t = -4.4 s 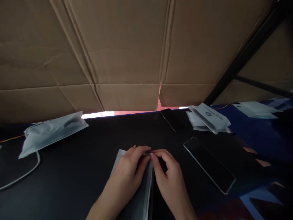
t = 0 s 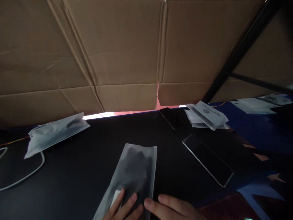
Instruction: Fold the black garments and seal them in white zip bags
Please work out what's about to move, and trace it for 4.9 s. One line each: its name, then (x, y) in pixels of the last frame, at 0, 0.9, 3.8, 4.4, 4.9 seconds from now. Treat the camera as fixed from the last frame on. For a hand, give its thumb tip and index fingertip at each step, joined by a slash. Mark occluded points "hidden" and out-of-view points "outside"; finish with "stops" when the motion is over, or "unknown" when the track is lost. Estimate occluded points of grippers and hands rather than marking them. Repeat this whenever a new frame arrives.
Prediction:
translucent white zip bag: hidden (133, 189) (50, 185) stops
black garment: hidden (137, 190) (144, 186) (138, 176) (145, 177)

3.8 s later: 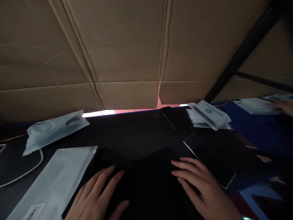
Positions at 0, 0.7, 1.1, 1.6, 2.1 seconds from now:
black garment: (144, 186) (138, 176) (145, 177) (140, 168) (138, 157)
right hand: (182, 178)/(173, 173) (152, 168)/(145, 151) (168, 133)/(159, 122) (159, 161)/(154, 148) (150, 152)/(150, 133)

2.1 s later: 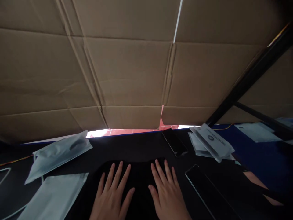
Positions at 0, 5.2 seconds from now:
translucent white zip bag: (53, 199) (119, 198)
black garment: (140, 193) (159, 191)
right hand: (152, 184)/(152, 165) (134, 206)/(133, 218)

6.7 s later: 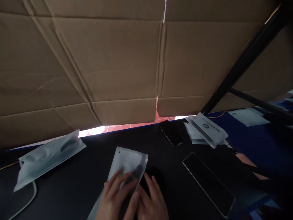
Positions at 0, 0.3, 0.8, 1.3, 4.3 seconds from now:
translucent white zip bag: (121, 183) (118, 186) (121, 188) (120, 188) (67, 190)
black garment: (149, 186) (144, 188) (139, 196) (137, 193) (71, 190)
left hand: (131, 194)/(137, 182) (122, 199)/(133, 177) (132, 212)/(131, 178) (132, 218)/(130, 178) (115, 197)/(118, 174)
right hand: (131, 198)/(130, 185) (132, 218)/(128, 204) (137, 203)/(130, 189) (129, 219)/(128, 202) (147, 199)/(145, 175)

